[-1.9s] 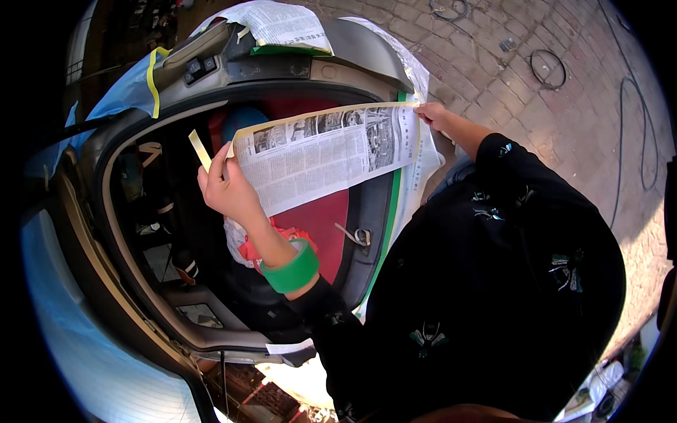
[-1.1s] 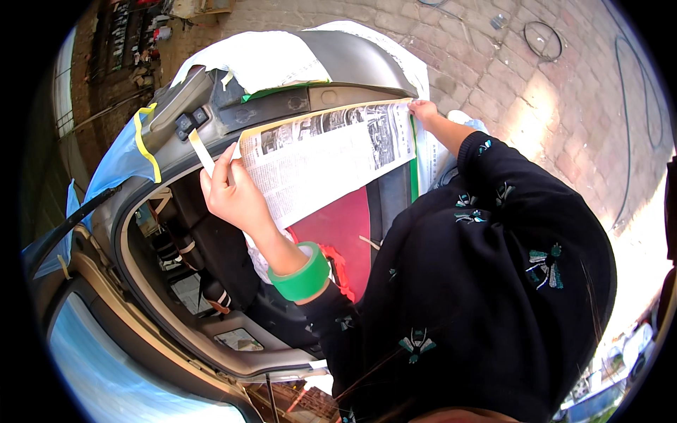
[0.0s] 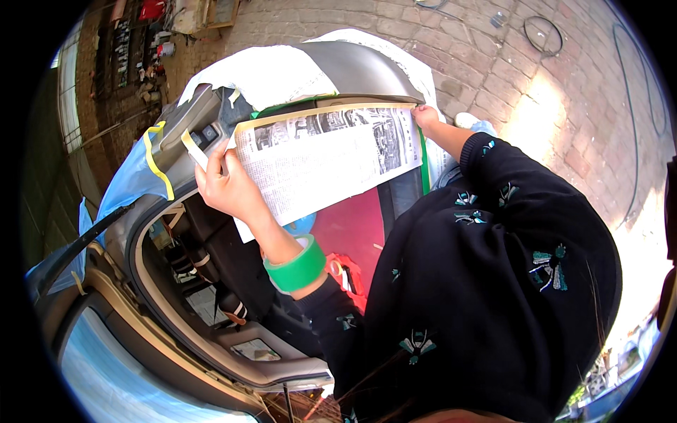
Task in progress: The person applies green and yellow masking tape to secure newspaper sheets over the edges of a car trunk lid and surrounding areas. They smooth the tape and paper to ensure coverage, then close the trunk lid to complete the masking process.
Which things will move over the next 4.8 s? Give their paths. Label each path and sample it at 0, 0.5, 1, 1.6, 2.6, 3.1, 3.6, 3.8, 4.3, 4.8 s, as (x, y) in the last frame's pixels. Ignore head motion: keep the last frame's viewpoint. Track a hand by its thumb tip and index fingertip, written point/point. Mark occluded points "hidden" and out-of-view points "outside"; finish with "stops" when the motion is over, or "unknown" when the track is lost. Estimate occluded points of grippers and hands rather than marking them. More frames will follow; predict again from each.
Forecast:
newspaper sheet edged with yellow tape: (328, 158) (325, 151) (324, 151) (322, 153) (318, 150) (320, 148) (320, 155) (320, 151) stops
yellow masking tape roll: (205, 162) (203, 161) (201, 156) (201, 160) (188, 126) (189, 128) (184, 132) (182, 128) (186, 128) (185, 118)
left hand: (229, 155)/(224, 144) (227, 147)/(223, 141) (225, 140)/(221, 134) (224, 141)/(218, 141) (224, 112)/(222, 107) (227, 118)/(224, 113) (226, 121)/(222, 114) (224, 113)/(221, 106) (226, 112)/(222, 106) (226, 106)/(223, 100)
right hand: (410, 110)/(413, 113) (408, 112)/(412, 115) (409, 110)/(414, 114) (410, 108)/(414, 111) (403, 111)/(404, 112) (397, 112)/(400, 113) (395, 111)/(398, 112) (393, 111)/(401, 112) (392, 110)/(402, 114) (374, 104)/(380, 111)

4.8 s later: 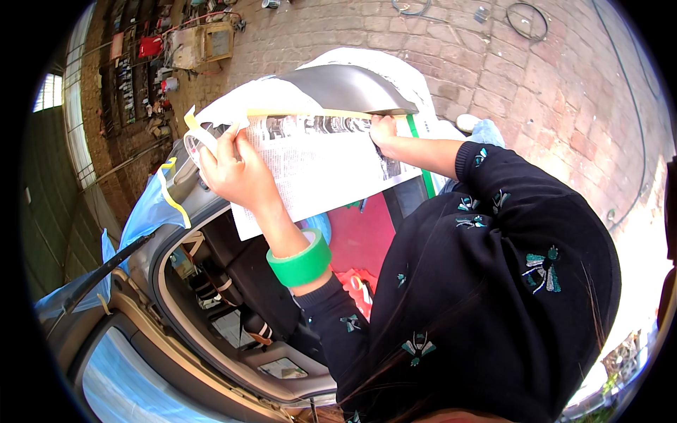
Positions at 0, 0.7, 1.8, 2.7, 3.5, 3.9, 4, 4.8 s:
newspaper sheet edged with yellow tape: (328, 162) (330, 171) (330, 172) (325, 175) (320, 171) (316, 173) stops
yellow masking tape roll: (203, 147) (213, 184) (224, 176) (216, 188) (211, 186) (212, 190) (210, 187) (207, 182)
left hand: (239, 133)/(235, 128) (242, 165)/(238, 157) (263, 163)/(260, 153) (248, 170)/(243, 163) (238, 168)/(234, 161) (236, 172)/(231, 166) (235, 169)/(232, 163) (231, 167)/(228, 162)
right hand: (374, 116)/(381, 121) (360, 121)/(375, 115) (342, 126)/(359, 114) (348, 137)/(355, 119) (332, 140)/(347, 116) unknown

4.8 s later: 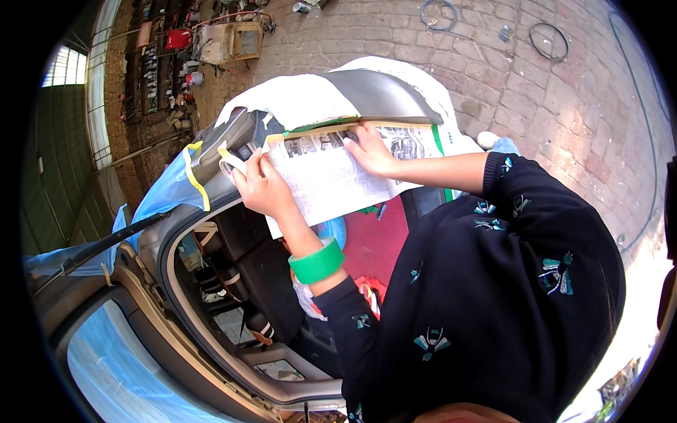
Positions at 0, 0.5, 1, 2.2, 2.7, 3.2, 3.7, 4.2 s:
newspaper sheet edged with yellow tape: (341, 171) (345, 169) (342, 170) (352, 176) (360, 168) (364, 159) (351, 158) (349, 159)
yellow masking tape roll: (236, 169) (235, 167) (234, 164) (247, 186) (250, 150) (251, 114) (231, 123) (229, 128)
left hand: (262, 157)/(259, 152) (267, 151)/(265, 146) (262, 148)/(259, 146) (282, 168)/(278, 166) (296, 138)/(294, 132) (305, 104)/(301, 97) (272, 108)/(268, 108) (267, 112)/(264, 111)
right hand: (347, 143)/(354, 125) (373, 143)/(376, 128) (361, 149)/(362, 127) (420, 136)/(423, 132) (412, 134)/(420, 131) (414, 131)/(419, 133) (410, 130)/(418, 130) (405, 129)/(418, 127)

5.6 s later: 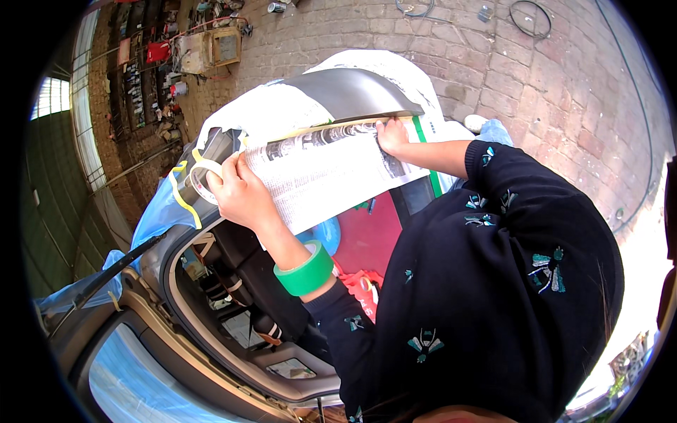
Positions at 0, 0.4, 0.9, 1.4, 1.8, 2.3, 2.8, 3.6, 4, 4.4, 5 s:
yellow masking tape roll: (210, 181) (217, 194) (211, 184) (211, 180) (213, 180) (224, 193) (229, 208) (215, 198) (214, 198) (220, 204) (218, 188)
left hand: (239, 157)/(236, 157) (245, 170)/(241, 171) (242, 160)/(237, 161) (244, 157)/(239, 154) (248, 158)/(243, 154) (257, 171)/(253, 164) (258, 184)/(253, 180) (241, 172)/(237, 172) (240, 172)/(237, 174) (244, 179)/(241, 179) (245, 173)/(240, 170)
right hand: (376, 123)/(391, 119) (375, 124)/(388, 123) (373, 122)/(388, 120) (369, 121)/(388, 118) (357, 125)/(374, 120) (343, 132)/(359, 119) (346, 136)/(358, 121) (339, 135)/(354, 121) (334, 137)/(350, 123) (321, 145)/(338, 124) (307, 151)/(325, 122)

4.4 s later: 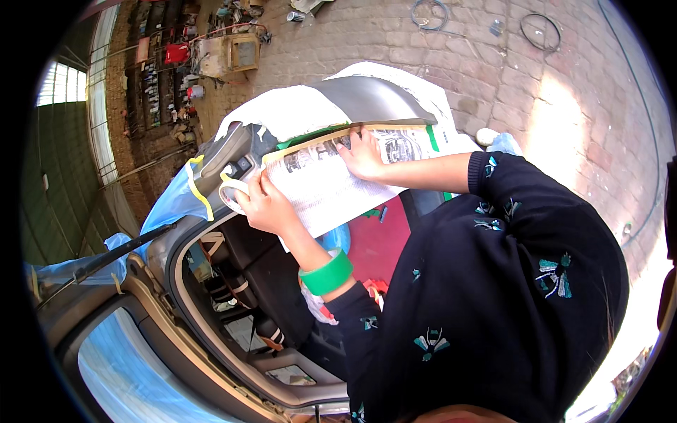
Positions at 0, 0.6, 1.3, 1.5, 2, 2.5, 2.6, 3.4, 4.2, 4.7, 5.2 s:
newspaper sheet edged with yellow tape: (341, 178) (340, 172) (347, 177) (344, 179) (352, 177) (351, 172) (350, 172) (341, 163) (334, 168) (325, 171) (327, 177)
yellow masking tape roll: (236, 196) (235, 180) (268, 203) (260, 202) (266, 200) (261, 198) (260, 198) (233, 177) (224, 173) (205, 206) (288, 252)
left hand: (262, 173)/(259, 173) (263, 167)/(258, 163) (297, 188)/(295, 184) (288, 184)/(284, 181) (290, 188)/(284, 184) (284, 186)/(280, 183) (284, 184)/(279, 181) (259, 171)/(255, 171) (250, 169)/(244, 169) (241, 187)/(219, 189) (312, 216)/(277, 231)
right hand: (338, 147)/(355, 128) (324, 152)/(343, 126) (327, 154)/(339, 124) (323, 154)/(320, 136) (297, 146)/(283, 140) (279, 133)/(276, 114) (276, 132)/(274, 114) (355, 166)/(354, 145) (327, 165)/(328, 135) (290, 186)/(278, 154) (272, 190)/(254, 162)

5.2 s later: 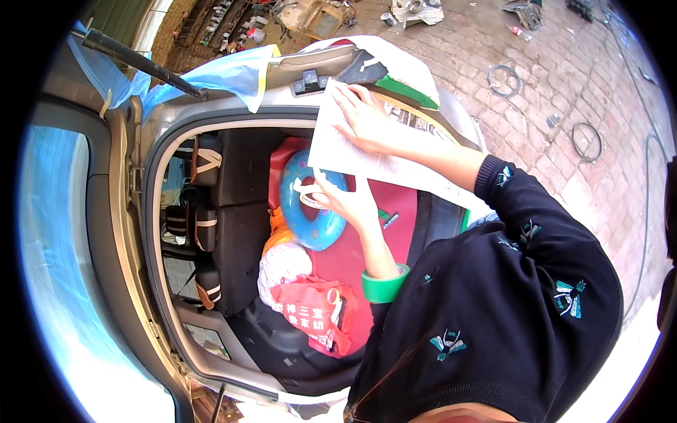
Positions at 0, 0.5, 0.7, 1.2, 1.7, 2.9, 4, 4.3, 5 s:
yellow masking tape roll: (313, 195) (331, 190) (334, 196) (357, 73) (361, 68) (348, 75) (409, 231) (432, 217) (432, 214)
left hand: (358, 172)/(316, 166) (376, 171)/(337, 166) (382, 175)/(345, 168) (382, 82)/(382, 72) (388, 79)/(385, 75) (384, 73)/(377, 66) (432, 218)/(414, 212) (461, 204)/(436, 197) (449, 210)/(445, 212)
right hand: (336, 124)/(337, 89) (329, 118)/(332, 84) (349, 116)/(347, 92) (408, 93)/(411, 83) (406, 90)/(410, 82) (391, 80)/(411, 76) (457, 105)/(464, 102) (473, 194)/(469, 179) (469, 192)/(470, 188)

